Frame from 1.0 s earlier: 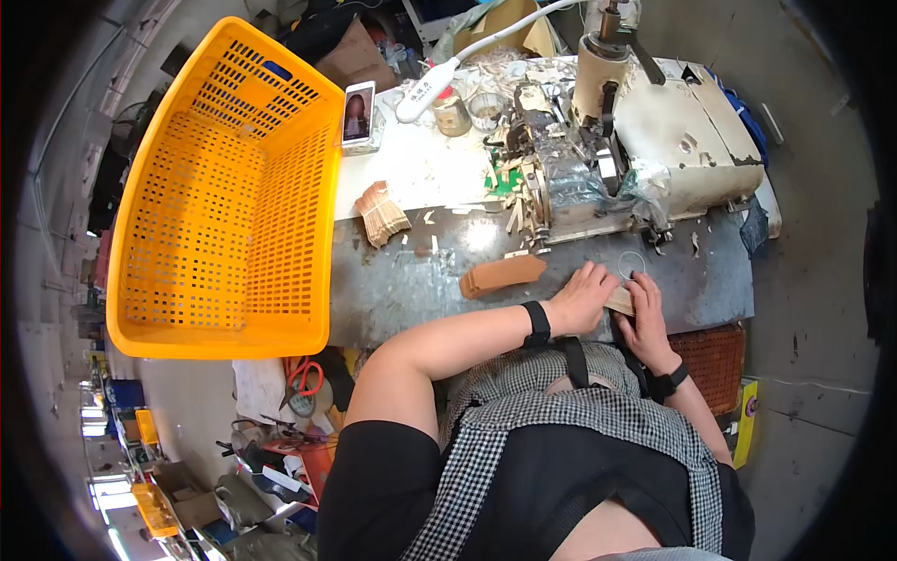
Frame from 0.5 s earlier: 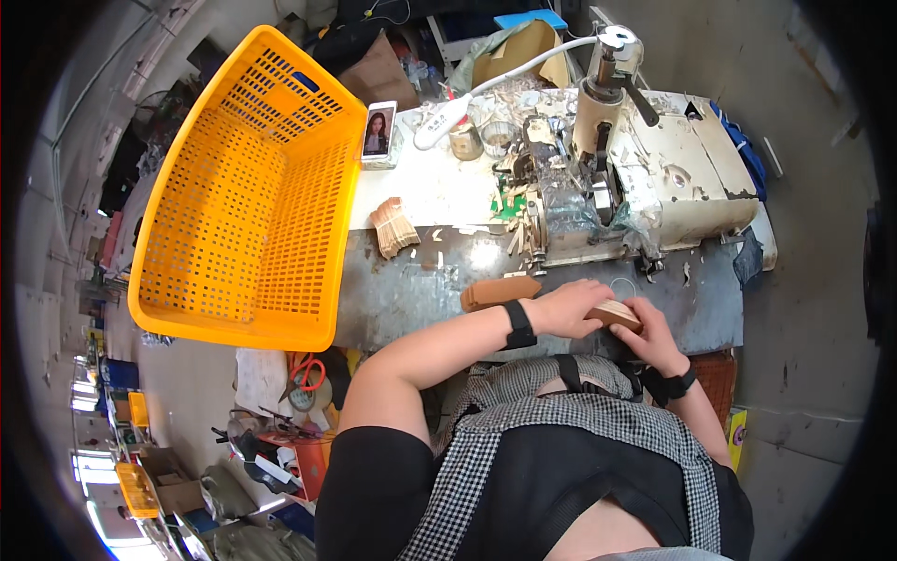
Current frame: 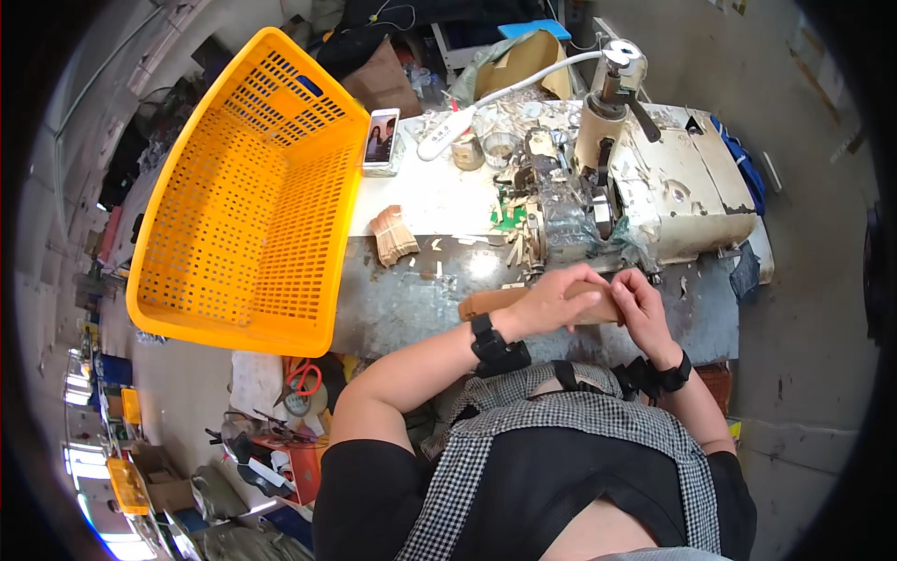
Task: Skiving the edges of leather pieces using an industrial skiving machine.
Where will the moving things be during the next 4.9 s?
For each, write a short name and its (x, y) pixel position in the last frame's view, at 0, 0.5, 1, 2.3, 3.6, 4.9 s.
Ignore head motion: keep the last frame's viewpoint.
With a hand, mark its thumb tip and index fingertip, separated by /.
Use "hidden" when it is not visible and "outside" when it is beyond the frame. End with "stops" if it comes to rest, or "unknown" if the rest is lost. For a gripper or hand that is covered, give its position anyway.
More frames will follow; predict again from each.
stack of brown leather pieces: (591, 303) (551, 251) (559, 248) (558, 240) (556, 246) (570, 253)
left hand: (599, 295)/(601, 286) (546, 223)/(551, 234) (556, 225)/(554, 232) (556, 216)/(552, 225) (556, 215)/(552, 225) (569, 222)/(557, 232)
right hand: (617, 284)/(615, 288) (639, 259)/(648, 247) (631, 224)/(625, 194) (623, 237)/(626, 206) (631, 234)/(631, 209) (618, 232)/(626, 207)

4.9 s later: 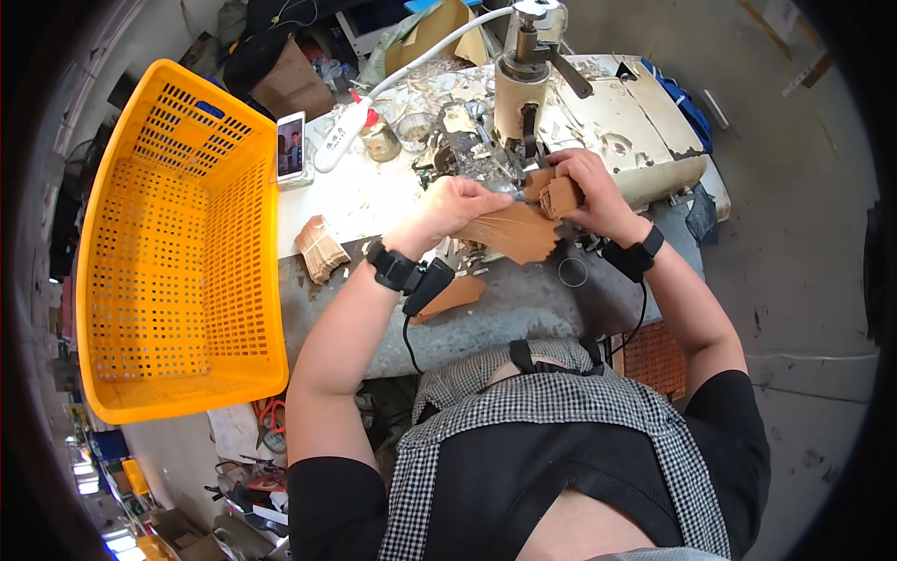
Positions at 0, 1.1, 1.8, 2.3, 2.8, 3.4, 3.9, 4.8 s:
stack of brown leather pieces: (510, 231) (498, 236) (492, 226) (482, 225) (491, 227) (486, 219) (488, 223) (491, 230)
bundle of skived brown leather pieces: (558, 196) (568, 195) (567, 196) (575, 196) (577, 193) (569, 191) (580, 191) (558, 201)
left hand: (502, 198)/(492, 211) (494, 206)/(489, 213) (494, 194)/(482, 209) (484, 202)/(475, 211) (490, 204)/(482, 209) (487, 194)/(483, 198) (488, 197)/(480, 205) (495, 203)/(482, 217)
right hand: (559, 199)/(564, 172) (565, 200)/(569, 174) (561, 201)/(568, 175) (562, 198)/(573, 174) (567, 200)/(577, 172) (568, 200)/(570, 170) (565, 201)/(578, 171) (569, 208)/(552, 186)

